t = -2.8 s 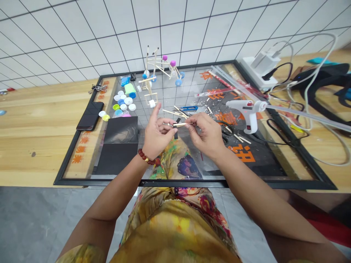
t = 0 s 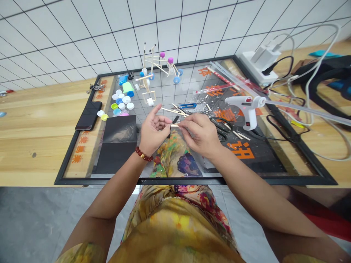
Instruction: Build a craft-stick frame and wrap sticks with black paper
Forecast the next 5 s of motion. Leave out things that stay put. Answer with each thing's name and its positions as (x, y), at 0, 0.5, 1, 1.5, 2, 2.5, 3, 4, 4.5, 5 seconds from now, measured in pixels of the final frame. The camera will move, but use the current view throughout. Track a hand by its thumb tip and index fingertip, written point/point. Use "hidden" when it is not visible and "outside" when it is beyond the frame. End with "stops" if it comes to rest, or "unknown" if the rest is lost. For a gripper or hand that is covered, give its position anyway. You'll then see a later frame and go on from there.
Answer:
short wooden stick with black paper strip: (173, 126) (174, 126) (174, 124) (176, 123) (175, 122) (174, 123) (175, 123) (176, 123) (175, 124) (178, 120)
left hand: (173, 127)/(163, 104) (172, 126)/(156, 99) (171, 126)/(164, 108) (178, 124)/(175, 120) (176, 122)/(173, 124) (174, 124)/(174, 126) (175, 123)/(174, 125) (177, 125)/(174, 125) (171, 126)/(173, 125) (175, 127)/(174, 120)

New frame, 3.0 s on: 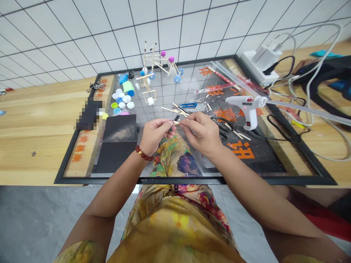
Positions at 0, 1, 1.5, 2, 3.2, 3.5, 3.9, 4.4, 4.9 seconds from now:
short wooden stick with black paper strip: (175, 123) (176, 123) (175, 124) (178, 119) (176, 121) (177, 121) (169, 120) stops
white hot glue gun: (248, 106) (248, 106) (248, 106) (248, 106) (248, 106) (248, 106) (248, 106) (247, 104) (255, 101)
left hand: (176, 122)/(175, 124) (177, 124)/(175, 125) (172, 126)/(174, 124) (175, 126)/(174, 119) (173, 122)/(174, 115) (179, 126)/(177, 119) (171, 118)/(171, 118) (171, 119)/(172, 116) (173, 120)/(174, 117)
right hand: (185, 125)/(178, 125) (184, 124)/(179, 124) (184, 125)/(179, 126) (183, 123)/(180, 123) (181, 125)/(179, 125) (180, 125)/(179, 125) (193, 130)/(195, 128) (239, 116)/(249, 117) (229, 108)/(235, 106)

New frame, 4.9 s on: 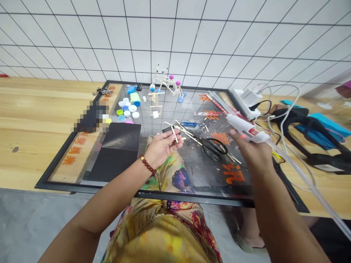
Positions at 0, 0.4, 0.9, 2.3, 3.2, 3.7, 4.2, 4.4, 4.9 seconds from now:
white hot glue gun: (247, 130) (202, 151) (200, 152) (201, 154) (212, 152) (247, 133) (247, 136) stops
left hand: (177, 135)/(179, 132) (177, 133)/(176, 131) (183, 137)/(180, 136) (184, 138)/(181, 137) (183, 136)/(182, 135) (181, 136)/(175, 134) (182, 138)/(176, 136) (184, 139)/(177, 137) (181, 134)/(173, 126)
right hand: (226, 133)/(231, 132) (190, 153)/(198, 159) (188, 155)/(198, 161) (189, 156)/(201, 164) (198, 153)/(201, 154) (234, 132)/(238, 132) unknown

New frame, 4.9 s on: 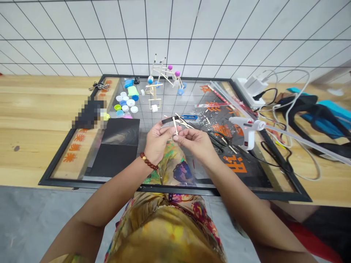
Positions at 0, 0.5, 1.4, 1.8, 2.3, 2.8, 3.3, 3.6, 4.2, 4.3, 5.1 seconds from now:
short wooden stick with black paper strip: (175, 125) (178, 129) (177, 134) (179, 131) (190, 125) (169, 124) (159, 108) (152, 107) (179, 127) (181, 127) (181, 130)
long plain wooden stick: (184, 121) (184, 121) (184, 121) (184, 121) (184, 121) (184, 121) (184, 121) (184, 121) (193, 120) (202, 122) (206, 124)
left hand: (180, 128)/(172, 120) (169, 126)/(170, 119) (172, 128)/(174, 120) (169, 128)/(171, 119) (176, 127)/(173, 122) (175, 123)/(178, 126) (161, 113)/(162, 112) (155, 110)/(155, 111) (180, 129)/(180, 129) (181, 131)/(182, 131) (183, 131)/(184, 134)
right hand: (171, 140)/(177, 138) (178, 139)/(179, 143) (179, 141)/(180, 148) (182, 141)/(181, 145) (190, 133)/(190, 139) (188, 134)/(186, 135) (199, 120)/(194, 119) (188, 120)/(187, 121) (195, 130)/(192, 124) (196, 131)/(198, 121) (198, 127)/(200, 126)

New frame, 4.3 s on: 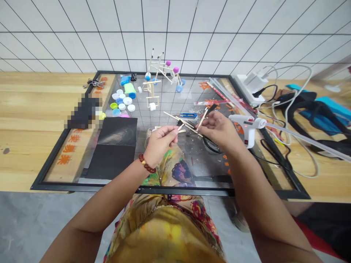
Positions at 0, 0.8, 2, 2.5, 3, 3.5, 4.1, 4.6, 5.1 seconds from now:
short wooden stick with black paper strip: (180, 126) (180, 129) (180, 130) (179, 128) (184, 131) stops
long plain wooden stick: (202, 121) (209, 123) (191, 136) (205, 128) (200, 129) (201, 128) (202, 126) (206, 124) (205, 123)
left hand: (180, 130)/(181, 130) (182, 130)/(183, 133) (184, 131)/(182, 132) (181, 130)/(180, 130) (184, 133)/(184, 133) stops
right hand: (195, 130)/(197, 119) (198, 126)/(200, 124) (188, 142)/(183, 142) (201, 127)/(198, 130) (195, 129)/(195, 130) (197, 126)/(197, 129) (198, 124)/(198, 130) (204, 120)/(203, 131) (200, 121)/(198, 127)

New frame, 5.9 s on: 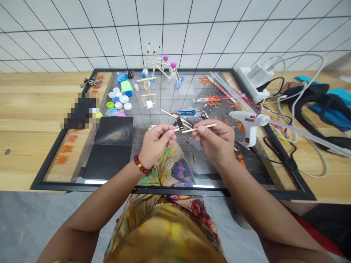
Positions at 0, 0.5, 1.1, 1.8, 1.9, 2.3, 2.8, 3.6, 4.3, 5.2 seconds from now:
short wooden stick with black paper strip: (178, 129) (179, 131) (181, 130) (179, 128) (177, 128) (176, 125) (187, 139) (186, 140) (179, 129) (178, 129)
long plain wooden stick: (199, 128) (199, 128) (199, 128) (198, 134) (191, 135) (206, 126) (195, 122) (204, 119) (206, 114) (203, 127)
left hand: (177, 131)/(177, 130) (178, 132)/(179, 131) (180, 132)/(180, 132) (178, 130)/(177, 130) (177, 130)/(176, 129) (177, 130)/(175, 128) (180, 139)/(185, 140) (182, 142)/(188, 134) (178, 134)/(179, 125) (177, 135)/(179, 125)
right hand: (197, 127)/(196, 127) (197, 126)/(196, 127) (197, 127)/(196, 127) (194, 135)/(191, 131) (191, 138)/(185, 134) (202, 127)/(198, 123) (192, 130)/(196, 120) (189, 133)/(195, 126) (219, 113)/(206, 112) (207, 122)/(202, 127)

